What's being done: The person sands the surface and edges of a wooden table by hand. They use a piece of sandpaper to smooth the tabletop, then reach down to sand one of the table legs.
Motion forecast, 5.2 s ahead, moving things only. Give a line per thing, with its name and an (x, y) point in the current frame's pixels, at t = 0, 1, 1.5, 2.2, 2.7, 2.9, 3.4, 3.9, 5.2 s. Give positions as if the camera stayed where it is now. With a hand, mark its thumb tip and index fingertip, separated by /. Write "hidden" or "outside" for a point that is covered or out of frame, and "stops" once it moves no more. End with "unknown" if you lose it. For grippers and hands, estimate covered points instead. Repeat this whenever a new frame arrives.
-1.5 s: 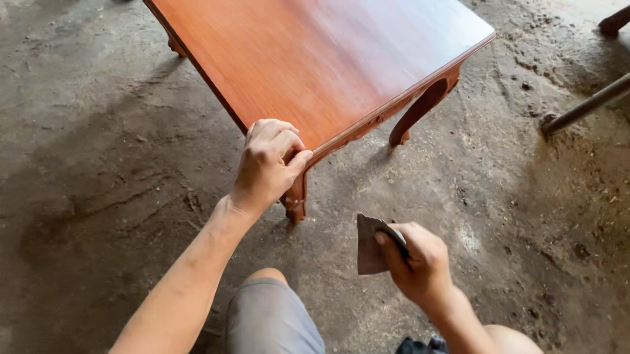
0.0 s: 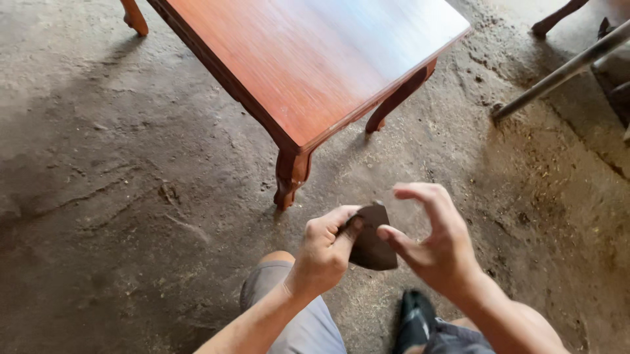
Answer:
folded piece of sandpaper: (372, 238) (333, 149) (354, 129) (337, 130) (334, 136) (363, 111) (399, 87) (356, 117) (366, 121)
left hand: (363, 219)/(375, 210) (314, 55)/(276, 22) (313, 60)/(274, 29) stops
right hand: (382, 229)/(399, 188) (318, 141)/(329, 141) (341, 123)/(348, 119) (328, 134)/(329, 128) (321, 138)/(326, 133) (346, 118)/(350, 110) (378, 95)/(383, 89) (339, 117)/(343, 114) (352, 110)/(358, 118)

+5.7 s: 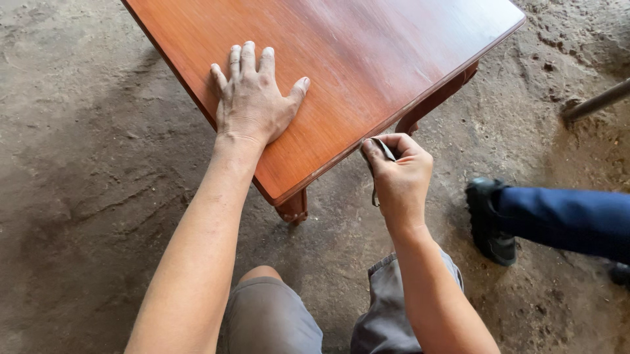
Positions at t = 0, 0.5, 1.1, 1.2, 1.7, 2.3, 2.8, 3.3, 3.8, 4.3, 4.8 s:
folded piece of sandpaper: (381, 154) (359, 159) (424, 110) (417, 115) (394, 135) (451, 89) (356, 182) (350, 181) (421, 168) (381, 110) hidden
reddish wooden table with carved legs: (315, 54) (315, 54) (315, 54) (315, 54) (315, 54) (315, 54) (330, 20) (368, 36) (285, 32) (259, 29) (259, 29)
left hand: (305, 81)/(267, 46) (304, 80)/(265, 46) (303, 81)/(266, 47) (303, 81)/(266, 45) (301, 82)/(265, 45) (299, 81)/(265, 45) (292, 82)/(258, 48) (317, 153)/(330, 104) (260, 170)/(242, 105) (263, 80)/(222, 41) (261, 78)/(225, 37)
right hand: (360, 143)/(364, 147) (344, 148)/(351, 153) (411, 104)/(411, 114) (407, 105)/(408, 117) (394, 114)/(396, 128) (455, 69)/(452, 82) (347, 167)/(348, 173) (353, 166)/(352, 162) (411, 159)/(415, 152) (368, 113)/(368, 101) (328, 130)/(313, 128)

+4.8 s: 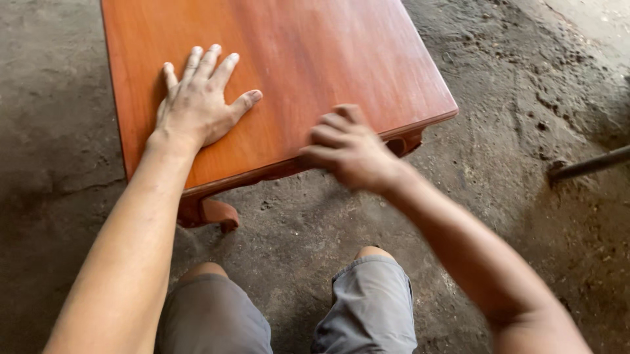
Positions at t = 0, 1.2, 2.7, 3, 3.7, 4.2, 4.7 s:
folded piece of sandpaper: hidden (440, 166) (427, 144) (369, 154) (423, 135) (412, 144) (414, 187)
right hand: (314, 158)/(300, 153) (442, 157)/(429, 151) (418, 134)/(427, 119) (374, 152)/(399, 141) (409, 136)/(427, 126) (407, 147)/(419, 132) (402, 177)/(408, 172)

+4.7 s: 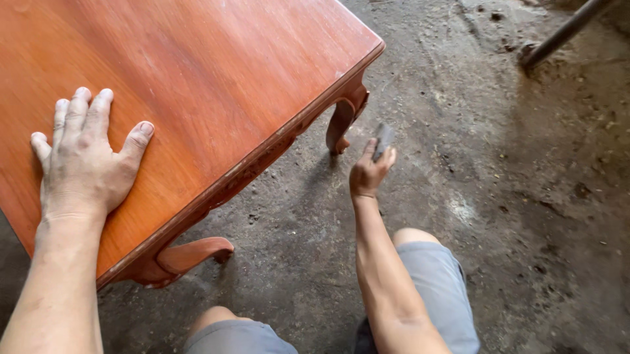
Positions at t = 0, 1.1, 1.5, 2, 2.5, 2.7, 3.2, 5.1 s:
folded piece of sandpaper: (382, 141) (342, 142) (343, 147) (357, 149) (355, 152) (348, 165) hidden (282, 190)
left hand: (148, 129)/(103, 90) (191, 92)/(143, 63) (188, 96)/(139, 66) (192, 101)/(141, 70) (192, 95)/(139, 66) (193, 100)/(142, 67) (195, 91)/(159, 87) (133, 167)/(83, 139)
right hand: (366, 136)/(370, 127) (336, 139)/(336, 138) (337, 149)/(341, 141) (350, 153)/(350, 152) (351, 151)/(349, 149) (351, 163)/(348, 160) (339, 139)/(323, 130) (289, 201)/(281, 183)

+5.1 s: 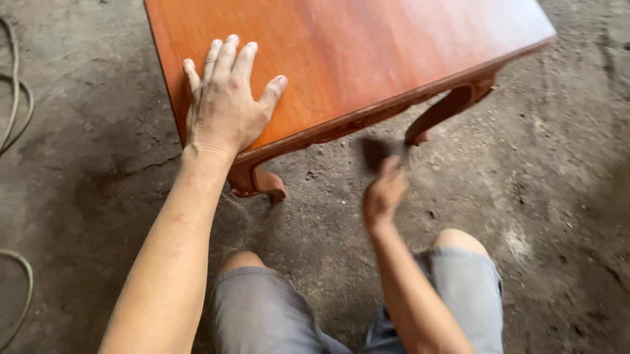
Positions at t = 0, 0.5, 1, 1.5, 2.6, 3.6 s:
folded piece of sandpaper: (379, 153) (399, 140) (358, 138) (335, 143) hidden (289, 204)
reddish wooden table with carved legs: (330, 44) (330, 44) (330, 44) (330, 44) (330, 44) (302, 3)
left hand: (282, 81)/(250, 43) (283, 83)/(250, 44) (286, 84)/(250, 45) (288, 80)/(253, 40) (282, 79)/(252, 40) (292, 156)/(274, 125)
right hand: (384, 164)/(378, 147) (392, 143)/(397, 127) (343, 148)/(351, 135) (317, 160)/(327, 135) (210, 228)/(204, 197) (307, 214)/(300, 206)

